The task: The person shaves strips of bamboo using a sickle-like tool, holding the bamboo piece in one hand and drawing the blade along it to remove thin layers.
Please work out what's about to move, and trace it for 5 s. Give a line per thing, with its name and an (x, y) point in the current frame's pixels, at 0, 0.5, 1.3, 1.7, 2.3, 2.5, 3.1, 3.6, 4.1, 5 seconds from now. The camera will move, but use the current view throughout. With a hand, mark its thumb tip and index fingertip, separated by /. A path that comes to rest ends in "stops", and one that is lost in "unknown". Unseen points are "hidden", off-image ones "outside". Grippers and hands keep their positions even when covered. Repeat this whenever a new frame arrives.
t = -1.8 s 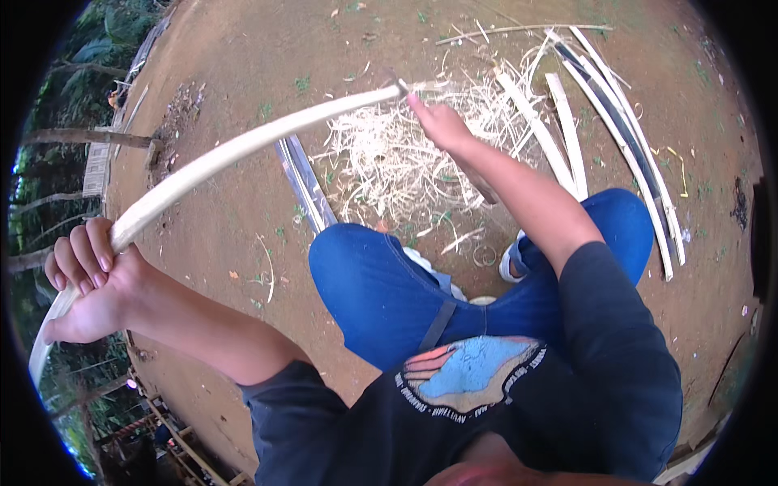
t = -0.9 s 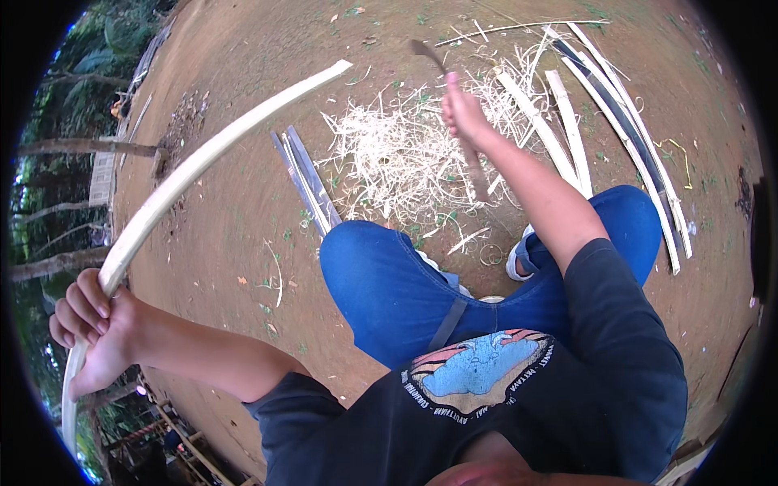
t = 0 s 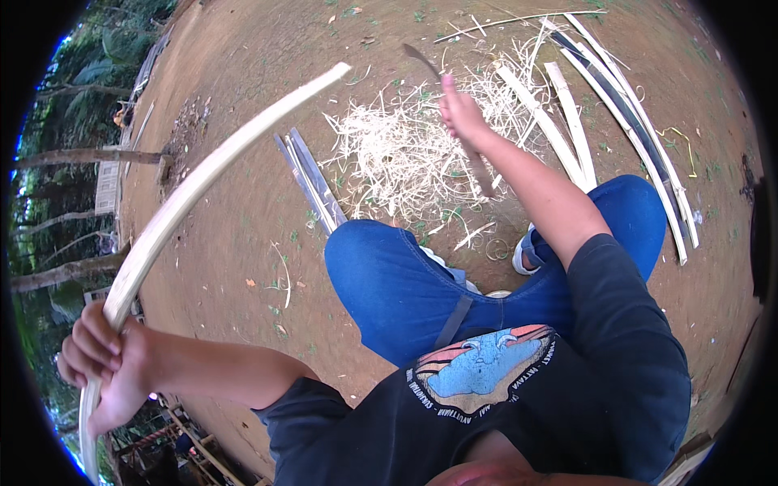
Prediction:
long bamboo strip with dark outer skin: (176, 207) (234, 173) (324, 104) (322, 102) (243, 120) (250, 100) (268, 118) (262, 150) (236, 160) (249, 118)
sickle with wooden handle: (453, 103) (400, 104) (391, 108) (389, 117) (390, 86) outside hidden hidden (477, 98) (309, 152)
left hand: (93, 439)/(84, 380) (185, 202)/(241, 157) (351, 115)/(347, 118) (108, 130)/(152, 92) unknown
right hand: (445, 77)/(453, 116) (395, 63)/(383, 121) (358, 115)/(364, 126) (360, 118)/(374, 138) (349, 96)/(347, 101) outside unknown

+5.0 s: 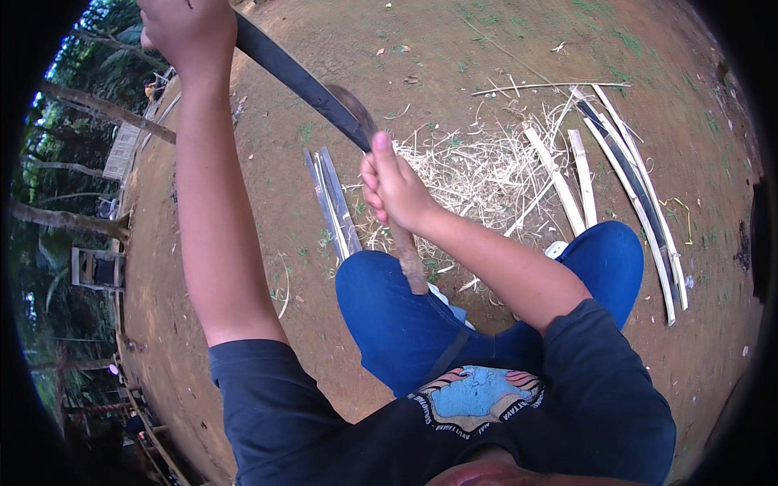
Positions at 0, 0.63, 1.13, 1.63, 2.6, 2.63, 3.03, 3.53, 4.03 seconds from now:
long bamboo strip with dark outer skin: (340, 117) (359, 128) (372, 137) (372, 128) (362, 112) (360, 109) (291, 29) (357, 108) (342, 94)
sickle with wooden handle: (379, 164) (459, 175) (468, 150) (483, 147) (444, 201) (441, 189) (331, 94) (435, 192) (392, 149)
right hand: (384, 134)/(378, 189) (497, 128)/(423, 150) (463, 131)/(461, 140) (486, 119)/(454, 145) (441, 173)/(438, 212) (440, 161)/(434, 202) (348, 17)/(321, 109) (433, 160)/(430, 202) (397, 109)/(388, 172)

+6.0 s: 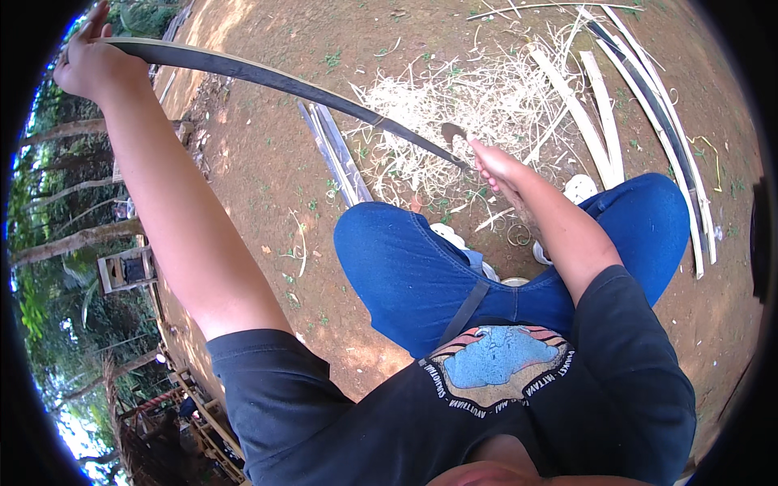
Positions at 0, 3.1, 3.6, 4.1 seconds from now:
long bamboo strip with dark outer skin: (310, 92) hidden (324, 64) (316, 68)
sickle with wooden handle: (483, 162) (449, 123) (402, 118) (410, 121)
right hand: (466, 134)/(480, 167) (450, 90)/(444, 135) (388, 96)/(395, 145) (407, 110)/(415, 147)

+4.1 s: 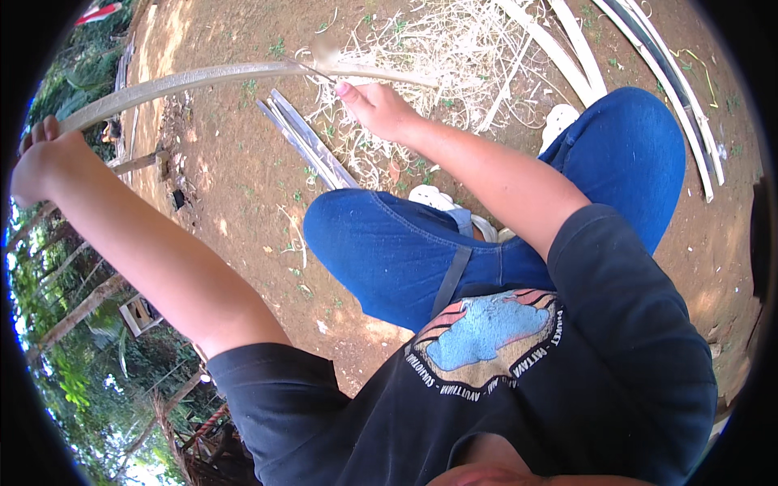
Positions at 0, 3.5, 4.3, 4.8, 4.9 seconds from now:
long bamboo strip with dark outer skin: (249, 70) (264, 59) (170, 204) (157, 247) (159, 243)
sickle with wooden handle: (350, 95) (417, 100) (293, 149) (338, 100) (296, 161)
right hand: (341, 86)/(366, 119) (404, 84)/(415, 117) (282, 160)/(344, 154) (322, 98)/(378, 122) (295, 158)/(358, 163)

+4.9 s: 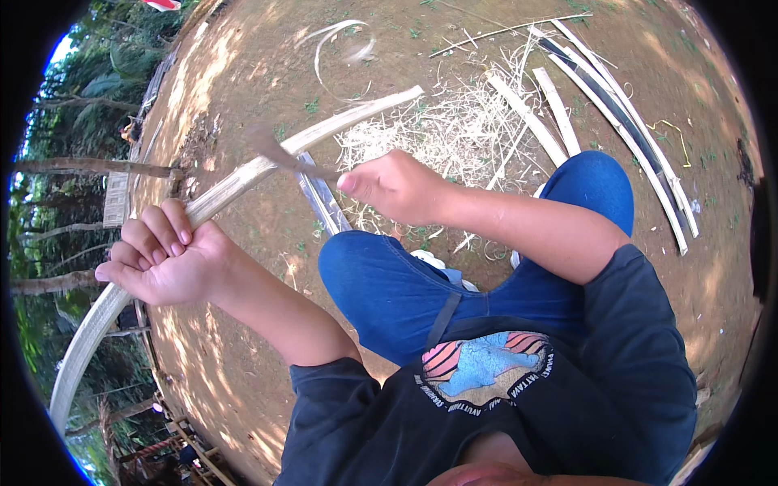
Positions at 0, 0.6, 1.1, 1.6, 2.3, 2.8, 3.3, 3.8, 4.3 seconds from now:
long bamboo strip with dark outer skin: (219, 197) (228, 176) (199, 193) (191, 200) (189, 210) (206, 180) (202, 166) (226, 141) (301, 142)
sickle with wooden handle: (343, 180) (370, 156) (369, 138) (396, 113) (427, 95) (308, 204) (339, 166) (374, 166) (393, 181)
left hand: (96, 282)/(148, 273) (66, 286)/(116, 288) (49, 322)/(81, 326) (66, 316)/(95, 318) (93, 290)/(116, 239) (101, 253)/(142, 198) (69, 239)/(114, 191) (111, 151)/(164, 112) (253, 149)/(300, 141)
right hand: (349, 172)/(386, 197) (374, 147)/(403, 175) (361, 138)/(399, 162) (382, 111)/(414, 139) (409, 69)/(428, 114) (304, 208)/(348, 232) (334, 160)/(365, 201) (367, 155)/(385, 198) (390, 168)/(402, 205)

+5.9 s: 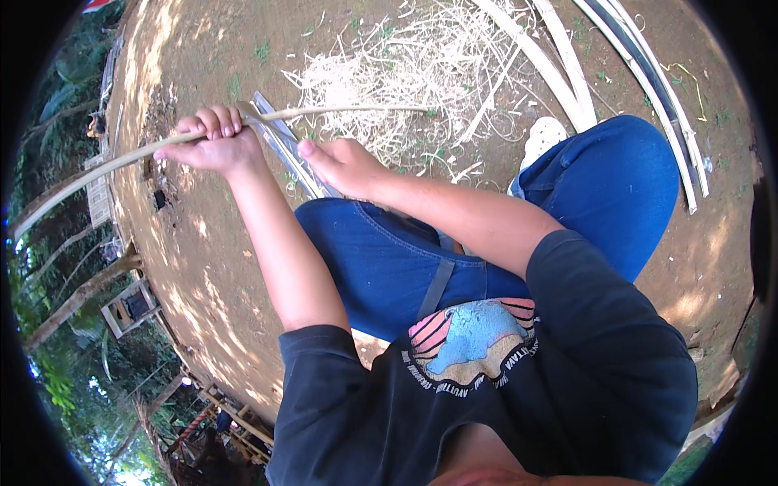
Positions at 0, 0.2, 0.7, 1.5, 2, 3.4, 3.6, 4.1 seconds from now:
long bamboo strip with dark outer skin: (225, 125) (224, 119) (225, 109) (192, 144) (137, 276) (160, 260) (210, 171) (250, 135)
sickle with wooden handle: (310, 153) (390, 131) (405, 126) (338, 134) (344, 100) (304, 126) (360, 123) (337, 149)
left hand: (152, 162)/(201, 131) (148, 159)/(201, 127) (147, 146)/(204, 112) (115, 209)/(166, 163) (123, 456)/(115, 416) (119, 373)/(138, 324) (149, 232)/(197, 181) (168, 157)/(225, 145)
right hand: (306, 140)/(333, 176) (381, 118)/(397, 151) (394, 113)/(409, 146) (330, 123)/(355, 159) (324, 87)/(355, 129) (289, 114)/(328, 156) (348, 108)/(369, 151) (327, 141)/(344, 174)

